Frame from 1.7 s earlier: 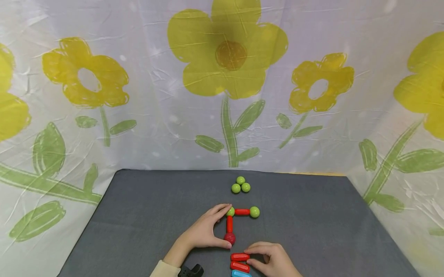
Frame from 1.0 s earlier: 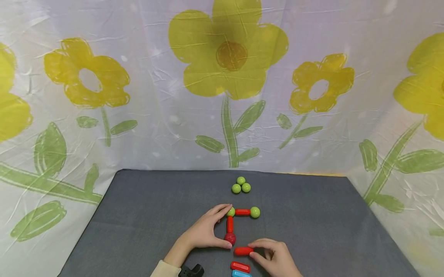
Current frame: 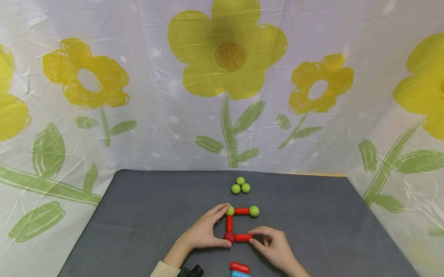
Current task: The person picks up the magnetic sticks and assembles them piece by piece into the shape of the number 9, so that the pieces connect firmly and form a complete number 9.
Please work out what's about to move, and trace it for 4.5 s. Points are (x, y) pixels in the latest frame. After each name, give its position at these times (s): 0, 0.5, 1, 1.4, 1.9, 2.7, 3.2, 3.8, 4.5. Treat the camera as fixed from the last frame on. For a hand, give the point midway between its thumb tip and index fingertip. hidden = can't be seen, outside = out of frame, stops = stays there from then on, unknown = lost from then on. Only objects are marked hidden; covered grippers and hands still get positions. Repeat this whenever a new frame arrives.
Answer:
red magnetic stick: (240, 268) (240, 268) (240, 268) (240, 268) (240, 268) (240, 268) (240, 268) (240, 267) (248, 246)
right hand: (242, 235) (241, 237) (241, 236) (241, 236) (242, 234) (242, 243) (238, 257) (238, 264) (244, 244)

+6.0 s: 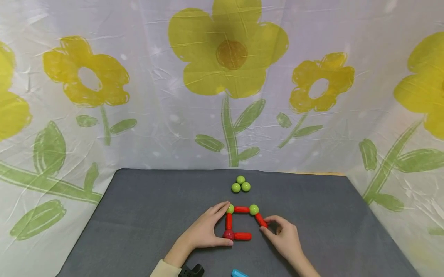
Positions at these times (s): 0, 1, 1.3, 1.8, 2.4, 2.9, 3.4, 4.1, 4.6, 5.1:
red magnetic stick: (262, 221) (252, 219) stops
green magnetic ball: (246, 186) (246, 186) (246, 186) (246, 186) (246, 186) (246, 186) (246, 186) (246, 187) (247, 188) (253, 196)
right hand: (255, 223) (246, 220) (246, 221) (246, 222) (246, 221) (247, 207) (242, 182) (240, 184) (241, 185) (246, 194)

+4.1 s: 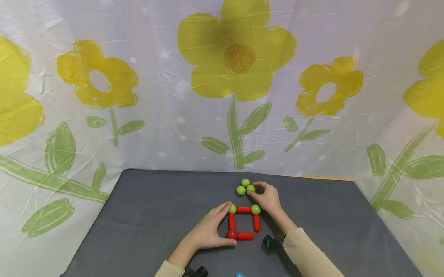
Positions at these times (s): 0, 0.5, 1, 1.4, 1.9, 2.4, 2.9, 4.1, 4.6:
green magnetic ball: (250, 189) (252, 190) (258, 199) (263, 215) (265, 225) (260, 234) (259, 234) hidden (258, 234)
right hand: (244, 187) (246, 188) (251, 196) (255, 211) (257, 221) (252, 232) (252, 233) unknown

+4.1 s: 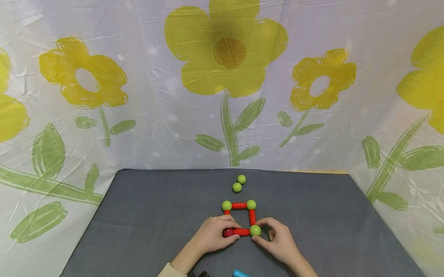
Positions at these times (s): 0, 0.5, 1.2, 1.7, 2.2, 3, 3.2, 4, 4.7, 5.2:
left hand: (235, 231) (235, 231) (233, 219) (227, 214) stops

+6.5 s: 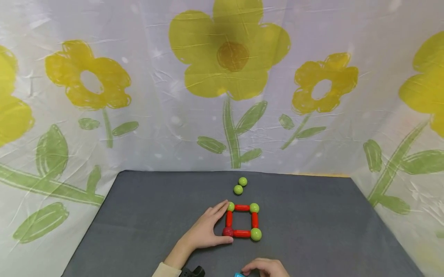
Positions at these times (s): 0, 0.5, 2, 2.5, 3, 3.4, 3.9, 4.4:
blue magnetic stick: (240, 275) (242, 276) (268, 250) (267, 248) (262, 248) (257, 250) stops
right hand: (239, 270) (239, 273) (263, 249) (262, 246) (258, 247) (254, 248) (253, 249) (253, 243)

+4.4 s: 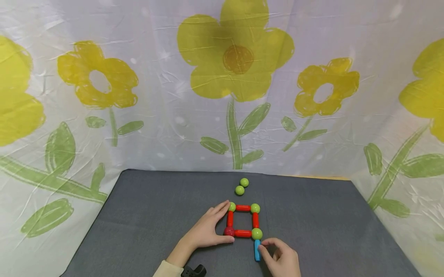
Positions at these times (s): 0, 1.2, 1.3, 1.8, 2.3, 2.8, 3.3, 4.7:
green magnetic ball: (239, 190) (239, 190) (239, 191) (239, 192) (243, 192) (257, 226) (268, 266) (262, 267)
right hand: (254, 243) (233, 185) (233, 186) (232, 188) (236, 190) (249, 223) (262, 261) (256, 262)

